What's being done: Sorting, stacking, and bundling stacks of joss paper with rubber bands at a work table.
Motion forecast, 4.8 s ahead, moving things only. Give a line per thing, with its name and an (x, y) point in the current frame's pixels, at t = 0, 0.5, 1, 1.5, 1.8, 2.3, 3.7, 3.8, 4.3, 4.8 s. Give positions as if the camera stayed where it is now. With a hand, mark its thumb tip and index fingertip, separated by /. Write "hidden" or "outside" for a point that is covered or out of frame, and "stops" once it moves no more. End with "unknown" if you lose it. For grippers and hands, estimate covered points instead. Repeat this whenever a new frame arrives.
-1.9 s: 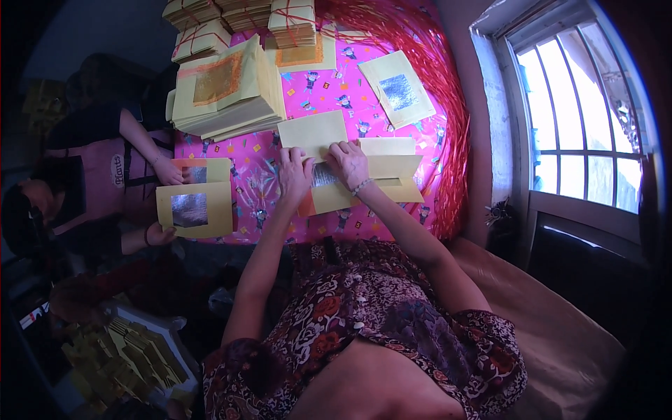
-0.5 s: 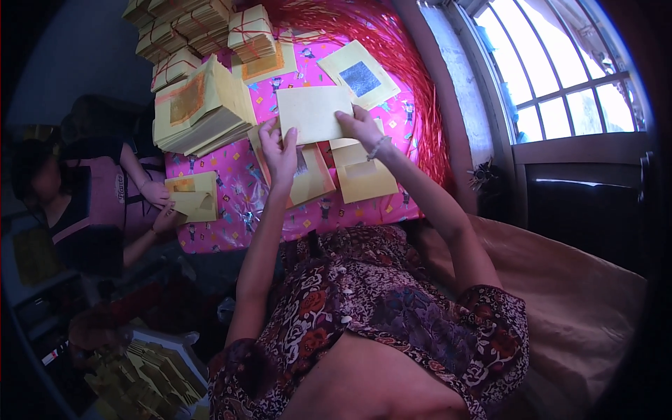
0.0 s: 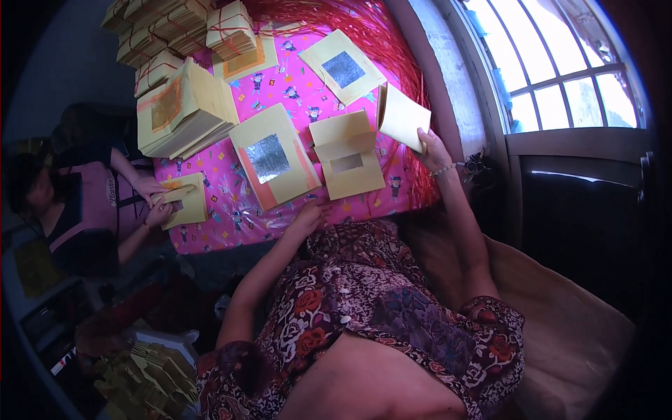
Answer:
folded yellow joss paper batch: (404, 118) (394, 112) (344, 137) stops
half-open folded joss paper pile: (348, 155) (343, 134) hidden hidden hidden hidden hidden hidden hidden hidden
left hand: (326, 210)/(329, 199) (340, 155)/(332, 144) (318, 138)/(314, 139) (331, 153)/(308, 140) (335, 155)/(308, 139) (341, 151)/(317, 130) (283, 201)/(276, 187) (283, 201)/(276, 187) (274, 192)/(275, 188) (274, 188)/(275, 188)
right hand: (418, 127)/(412, 122) (408, 122)/(401, 117) (362, 133)/(362, 128) (356, 137)/(364, 133) (361, 137)/(373, 131) (370, 132)/(381, 128) (314, 170)/(318, 165) stops

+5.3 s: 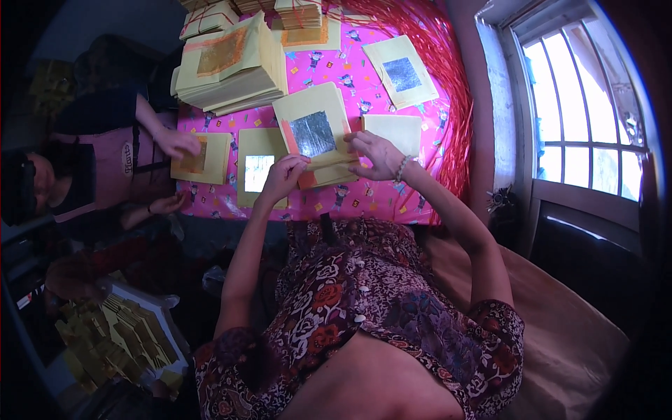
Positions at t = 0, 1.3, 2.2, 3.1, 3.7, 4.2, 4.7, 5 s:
yellow joss paper batch with silver foil and orange stripe: (313, 130) (313, 113) (312, 114) (312, 109) (310, 110) (308, 109) (306, 101) (387, 121)
left hand: (303, 164)/(308, 163) (294, 131)/(287, 139) (294, 129)/(277, 125) (315, 130)/(296, 124) (313, 137)/(294, 131) (299, 129)/(285, 125) (282, 115)/(270, 112) (359, 132)/(354, 117)
right hand: (354, 162)/(355, 151) (334, 116)/(348, 117) (330, 116)/(349, 114) (331, 107)/(349, 101) (321, 133)/(329, 127) (323, 136)/(325, 125) (327, 120)/(329, 103) (409, 132)/(409, 122)

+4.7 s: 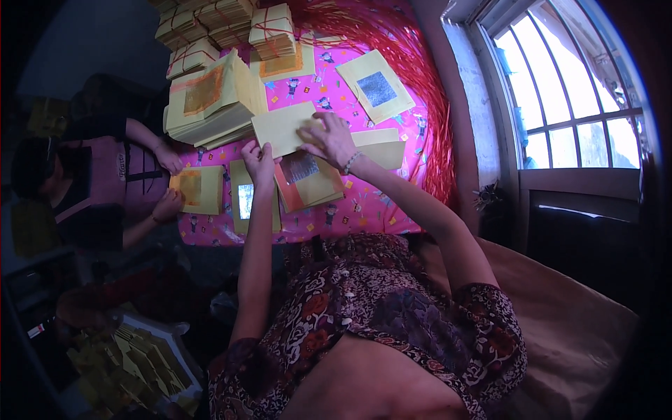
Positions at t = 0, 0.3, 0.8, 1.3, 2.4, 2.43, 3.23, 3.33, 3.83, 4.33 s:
yellow joss paper batch with silver foil and orange stripe: (286, 128) (364, 138) (371, 152) stops
yellow joss paper batch with silver foil: (246, 198) (246, 198) (246, 198) (246, 198) (246, 198) (246, 198) (260, 194) (258, 194) (206, 173) (283, 156)
left hand: (267, 143)/(255, 142) (338, 152)/(332, 138) (349, 159)/(338, 139) (347, 161)/(334, 141) (299, 175)/(293, 169) (283, 182)/(276, 176) (254, 192)/(228, 194) (251, 193)/(228, 194) (206, 191)/(197, 187) (267, 166)/(260, 155)
right hand: (307, 145)/(307, 128) (387, 145)/(387, 135) (388, 160)/(392, 159) (382, 159)/(394, 157) (391, 158)/(391, 151) (391, 158)/(390, 151) (386, 164)/(389, 157) (384, 163)/(386, 157) (334, 162)/(337, 147) (310, 149)/(307, 133)

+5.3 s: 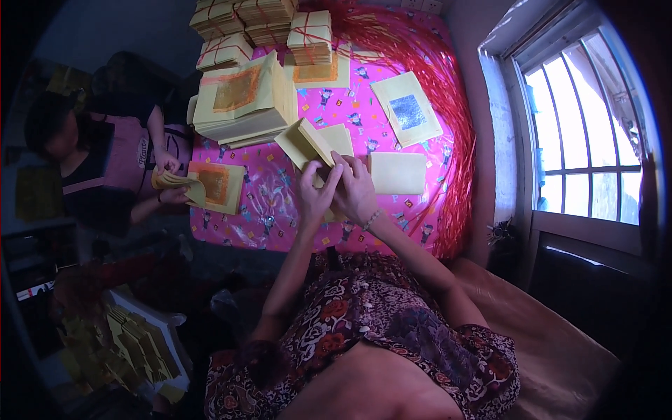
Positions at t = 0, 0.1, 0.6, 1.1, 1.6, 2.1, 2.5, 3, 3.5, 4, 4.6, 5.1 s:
yellow joss paper batch with silver foil: (313, 152) (315, 152) (327, 155) (331, 155) (332, 156) (333, 156) stops
left hand: (336, 167)/(325, 166) (338, 168)/(331, 170) (333, 170)/(333, 171) (334, 170)/(334, 172) (335, 170)/(336, 172) (336, 169)/(336, 171) (338, 168)/(338, 169) stops
right hand: (334, 183)/(337, 152) (334, 189)/(340, 155) (344, 186)/(347, 161) (346, 188)/(350, 162) (347, 187)/(351, 163) (348, 187)/(352, 162) stops

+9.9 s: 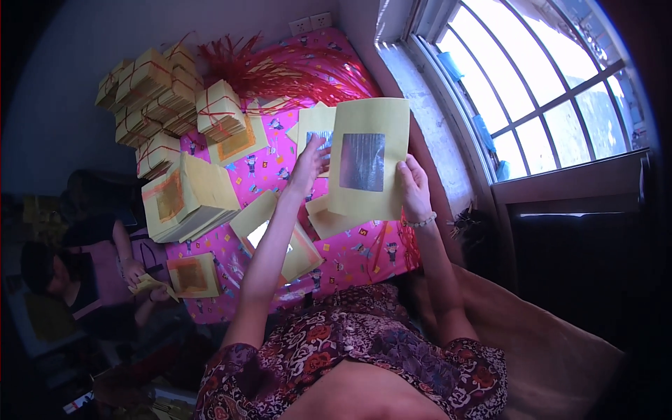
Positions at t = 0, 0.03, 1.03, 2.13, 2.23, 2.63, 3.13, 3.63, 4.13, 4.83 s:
yellow joss paper batch with silver foil: (366, 160) (361, 161) (264, 227) (282, 241) (280, 239) (279, 233) (281, 238) (283, 237) (283, 235) (282, 231)
left hand: (321, 137)/(324, 137) (318, 142)/(323, 140) (255, 244)/(253, 239) (257, 264)/(250, 251) (266, 264)/(260, 252) (268, 255)/(265, 257) (270, 257)/(266, 257) (271, 254)/(265, 259) (273, 252)/(264, 253) (292, 247)/(277, 245)
right hand: (400, 163)/(390, 156) (394, 164)/(384, 156) (294, 225)/(292, 219) (314, 238)/(307, 235) (310, 237)/(306, 233) (305, 235)/(313, 236) (308, 241)/(320, 240) (310, 240)/(323, 240) (309, 239)/(323, 238) (302, 237)/(305, 229)

